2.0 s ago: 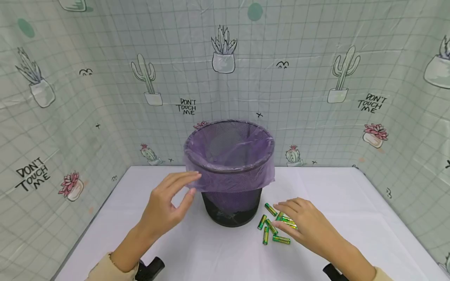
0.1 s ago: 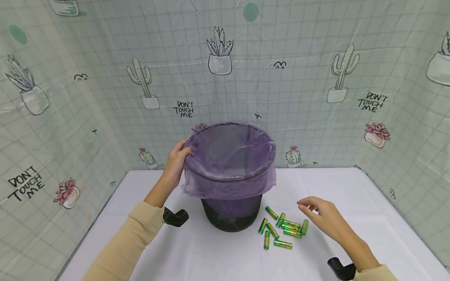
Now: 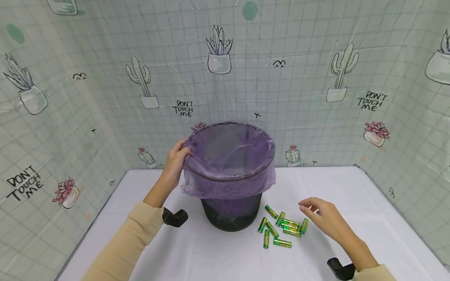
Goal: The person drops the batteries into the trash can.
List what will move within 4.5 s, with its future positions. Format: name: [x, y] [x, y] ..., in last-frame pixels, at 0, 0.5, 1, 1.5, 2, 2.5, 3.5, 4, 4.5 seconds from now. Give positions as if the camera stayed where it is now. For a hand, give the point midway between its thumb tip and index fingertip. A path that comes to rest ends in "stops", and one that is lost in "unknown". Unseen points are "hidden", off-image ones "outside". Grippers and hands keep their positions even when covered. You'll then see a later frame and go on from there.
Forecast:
green and gold battery: [304, 226] [304, 226] [303, 226] [302, 229] [303, 229] [302, 211] [272, 166] [251, 175] hidden
right hand: [300, 206] [308, 219] [305, 227] [304, 233] [307, 237] [307, 218] [278, 165] [254, 172] [267, 168]

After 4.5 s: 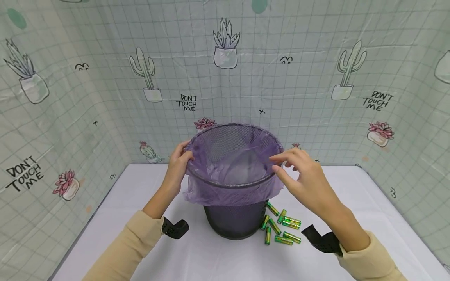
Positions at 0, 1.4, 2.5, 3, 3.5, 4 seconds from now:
green and gold battery: [292, 237] [292, 237] [293, 237] [294, 235] [298, 233] [303, 217]
right hand: [274, 165] [301, 211] [300, 239] [301, 239] [306, 233] [311, 218]

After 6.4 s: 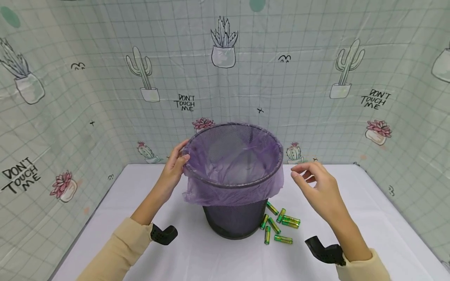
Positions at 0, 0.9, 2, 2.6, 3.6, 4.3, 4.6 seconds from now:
green and gold battery: [292, 219] [292, 219] [292, 219] [292, 219] [292, 219] [295, 205] [294, 194]
right hand: [293, 173] [299, 207] [303, 218] [301, 218] [301, 219] [302, 206] [302, 195]

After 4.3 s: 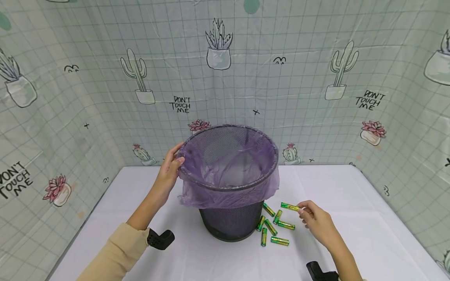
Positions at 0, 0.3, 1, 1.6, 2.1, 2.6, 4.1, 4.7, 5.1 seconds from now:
green and gold battery: [290, 207] [290, 195] [288, 169] [270, 161] hidden hidden hidden hidden hidden
right hand: [298, 207] [298, 196] [298, 172] [279, 161] [274, 162] [287, 166] [296, 221] [297, 226] [296, 227]

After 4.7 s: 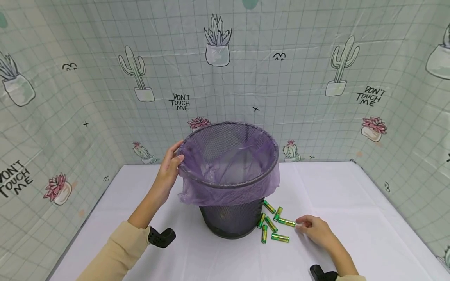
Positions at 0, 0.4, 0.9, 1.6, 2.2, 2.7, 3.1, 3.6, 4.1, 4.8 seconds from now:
green and gold battery: [287, 222] [287, 223] [286, 223] [289, 215] [293, 190] [294, 166] [270, 158] [261, 169] hidden hidden
right hand: [297, 223] [296, 224] [295, 223] [297, 216] [303, 193] [306, 170] [285, 162] [268, 166] [272, 163] [289, 181]

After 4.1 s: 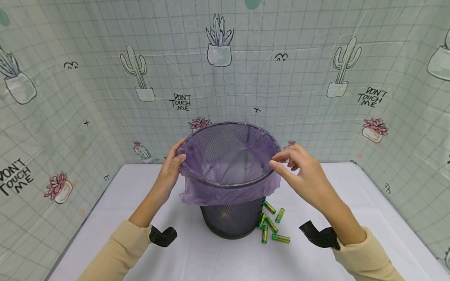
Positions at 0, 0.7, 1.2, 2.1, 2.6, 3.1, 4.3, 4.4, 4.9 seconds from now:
green and gold battery: [281, 238] [281, 238] [281, 238] [281, 239] [281, 239] [279, 238] [281, 199] [282, 196] [277, 179]
right hand: [274, 163] [290, 182] [287, 201] [289, 237] [288, 239] [287, 237] [293, 202] [293, 201] [291, 185]

